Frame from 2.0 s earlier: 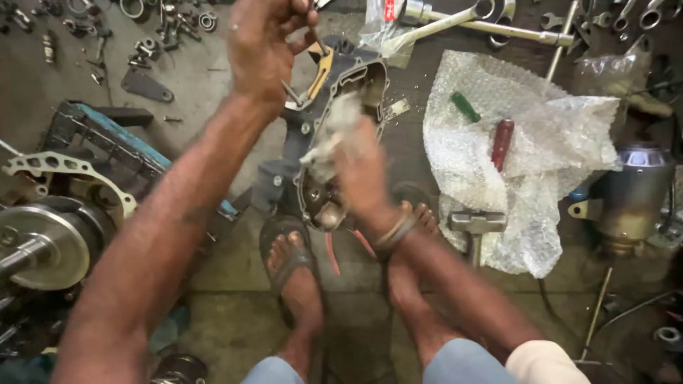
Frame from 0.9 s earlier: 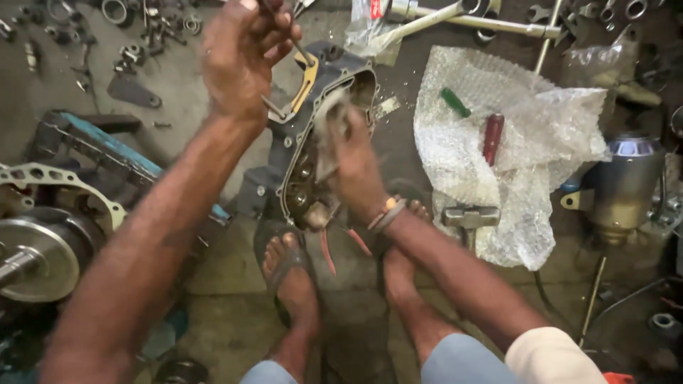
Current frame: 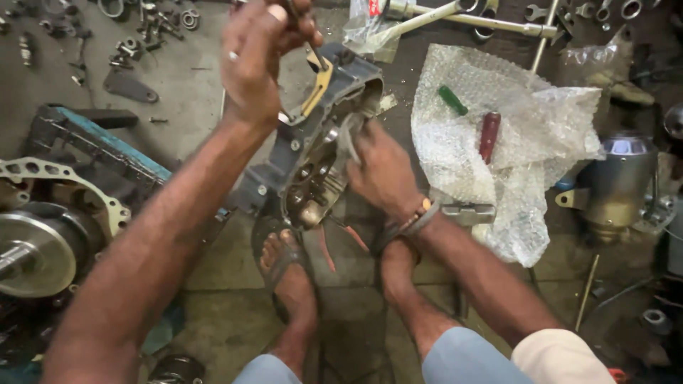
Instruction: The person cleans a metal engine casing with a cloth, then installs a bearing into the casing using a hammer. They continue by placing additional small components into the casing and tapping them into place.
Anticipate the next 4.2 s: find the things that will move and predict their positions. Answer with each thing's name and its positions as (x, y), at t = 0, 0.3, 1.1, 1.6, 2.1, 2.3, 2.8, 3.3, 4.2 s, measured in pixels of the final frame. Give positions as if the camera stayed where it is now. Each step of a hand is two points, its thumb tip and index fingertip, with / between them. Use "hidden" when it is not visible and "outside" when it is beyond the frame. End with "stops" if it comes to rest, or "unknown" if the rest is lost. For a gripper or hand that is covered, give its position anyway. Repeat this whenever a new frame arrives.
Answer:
metal engine casing half: (317, 139) (324, 135) (332, 147) (335, 144) (331, 137) (327, 138) (326, 138) (322, 135) (324, 143)
grey cleaning cloth: (350, 139) (340, 194) (319, 225) (324, 223) (374, 199) (334, 200) (322, 207) (309, 217) (337, 181)
left hand: (273, 12)/(301, 11) (277, 9)/(307, 13) (302, 53)/(327, 32) (304, 51)/(326, 36) (284, 31)/(314, 32) (278, 29)/(306, 36) (276, 25)/(307, 36) (281, 25)/(313, 29) (266, 23)/(300, 27)
right hand: (354, 159)/(351, 127) (344, 215)/(334, 195) (335, 244)/(325, 222) (339, 244)/(327, 213) (366, 220)/(375, 205) (350, 228)/(355, 203) (330, 243)/(315, 222) (327, 236)/(316, 214) (349, 202)/(340, 177)

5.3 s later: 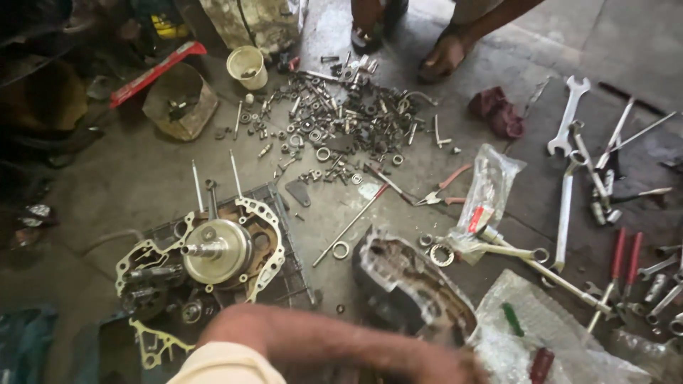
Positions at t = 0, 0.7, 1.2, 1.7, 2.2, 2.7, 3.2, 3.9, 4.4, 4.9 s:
grey cleaning cloth: hidden hidden outside outside (412, 308) (369, 266) (369, 274) (376, 237) (344, 261) (396, 359)
left hand: outside (440, 305)/(444, 292) (435, 226)/(418, 205) (402, 357)/(424, 372) (387, 378)/(385, 371) (392, 381)/outside (394, 382)/outside (392, 378)/outside (393, 378)/outside (359, 359)/(372, 360)

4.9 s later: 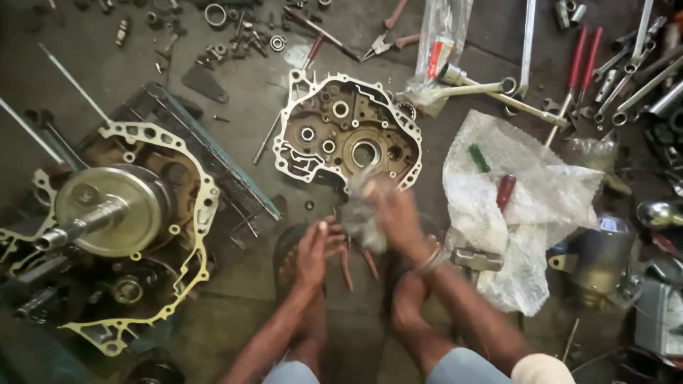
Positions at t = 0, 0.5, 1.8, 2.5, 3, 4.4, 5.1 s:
metal engine casing half: (349, 133) (349, 133) (349, 133) (349, 133) (349, 133) (391, 85) (363, 133)
grey cleaning cloth: (361, 217) (348, 270) (286, 308) hidden hidden (426, 133) (374, 236)
left hand: (321, 226)/(333, 220) (344, 264)/(332, 265) (276, 298)/(286, 300) (243, 369)/(245, 359) (272, 311)/(275, 303) (387, 97)/(408, 103) (377, 225)/(373, 215)
right hand: (371, 194)/(365, 191) (453, 225)/(450, 238) (472, 284)/(470, 274) (400, 327)/(401, 317) (426, 309)/(426, 303) (409, 180)/(416, 173) (503, 221)/(502, 214)

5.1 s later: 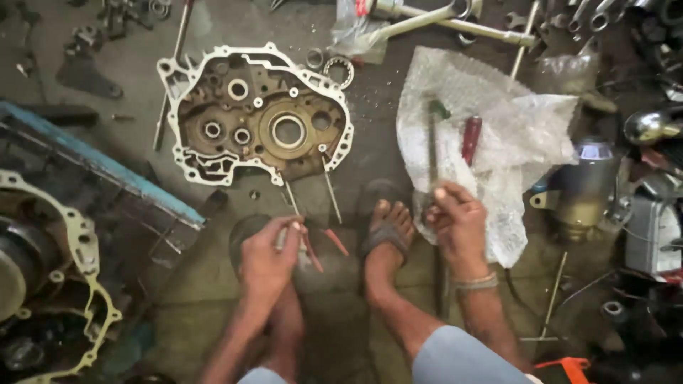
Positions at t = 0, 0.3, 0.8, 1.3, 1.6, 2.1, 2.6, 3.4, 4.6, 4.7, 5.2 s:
grey cleaning cloth: (293, 245) (350, 192) (302, 266) (347, 235) (322, 238) (294, 257) (296, 279) stops
flat hacksaw blade: (433, 149) (321, 155) (332, 174) (345, 195) (356, 192) (373, 187) (352, 185) (348, 186) (361, 187) stops
left hand: (299, 229)/(297, 216) (352, 190)/(352, 177) (279, 236)/(294, 230) (347, 248)/(340, 233) (353, 262)/(343, 232) (292, 255)/(276, 231) (341, 182)/(330, 142) (340, 180)/(327, 141) (336, 187)/(324, 150) stops
right hand: (440, 195)/(440, 186) (364, 217)/(364, 208) (577, 200)/(597, 145) (332, 197)/(330, 170) (370, 194)/(364, 192) (368, 207)/(378, 166) (353, 198)/(359, 162) (347, 189)/(354, 156) (363, 197)/(347, 167) (364, 197)/(354, 164) (359, 192)/(361, 171)

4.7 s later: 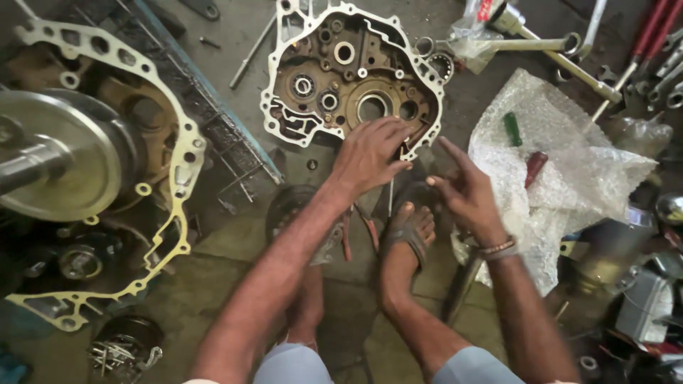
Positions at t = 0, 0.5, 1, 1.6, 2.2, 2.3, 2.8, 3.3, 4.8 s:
flat hacksaw blade: (437, 176) (433, 179) (423, 167) (427, 160) (438, 153) (440, 152) (441, 191) (443, 203) (473, 200)
left hand: (407, 170)/(412, 129) (409, 166)/(411, 125) (409, 163)/(412, 124) (410, 163)/(413, 123) (409, 161)/(412, 123) (408, 164)/(413, 124) (409, 166)/(410, 124) (418, 143)/(413, 133) (427, 144)/(419, 125)
right hand: (431, 186)/(433, 150) (428, 180)/(435, 159) (432, 173)/(434, 158) (431, 170)/(431, 157) (435, 161)/(436, 147) (435, 155)/(430, 143) (436, 174)/(440, 148) (440, 179)/(447, 157) (479, 179)/(493, 155)

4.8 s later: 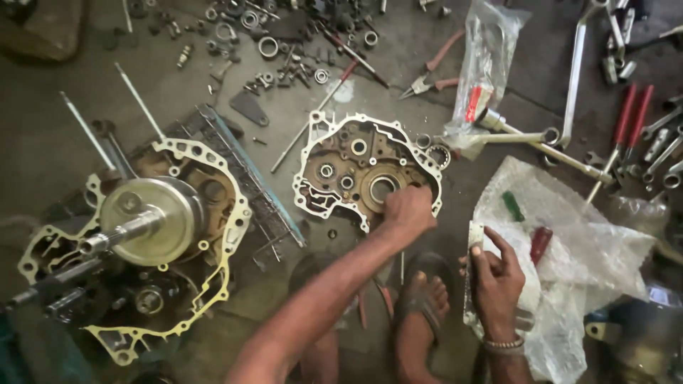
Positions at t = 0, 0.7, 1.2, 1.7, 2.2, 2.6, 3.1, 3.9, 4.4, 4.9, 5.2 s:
metal engine casing half: (367, 171) (367, 171) (367, 171) (367, 171) (367, 171) (367, 171) (367, 171) (367, 171) (367, 171) (366, 184) (364, 186)
flat hacksaw blade: (473, 269) (448, 266) (427, 246) (437, 237) (431, 244) (456, 253) (435, 243) (443, 202) (433, 192) (423, 182) (416, 175)
left hand: (432, 221)/(423, 205) (385, 312)/(394, 289) (414, 241)/(424, 222) (415, 242)/(419, 213) (411, 245)/(423, 218) (415, 263)/(419, 252) (420, 243)/(414, 210) (421, 233)/(420, 205) (415, 249)/(406, 219) (415, 257)/(405, 226) (413, 256)/(404, 231)
right hand: (475, 250)/(485, 230) (445, 252)/(450, 230) (430, 244)/(435, 231) (443, 241)/(439, 227) (439, 243)/(439, 231) (459, 246)/(461, 239) (434, 254)/(439, 226) (437, 218)/(447, 198) (434, 236)/(440, 211) (424, 200)/(426, 180) (419, 194)/(418, 177)

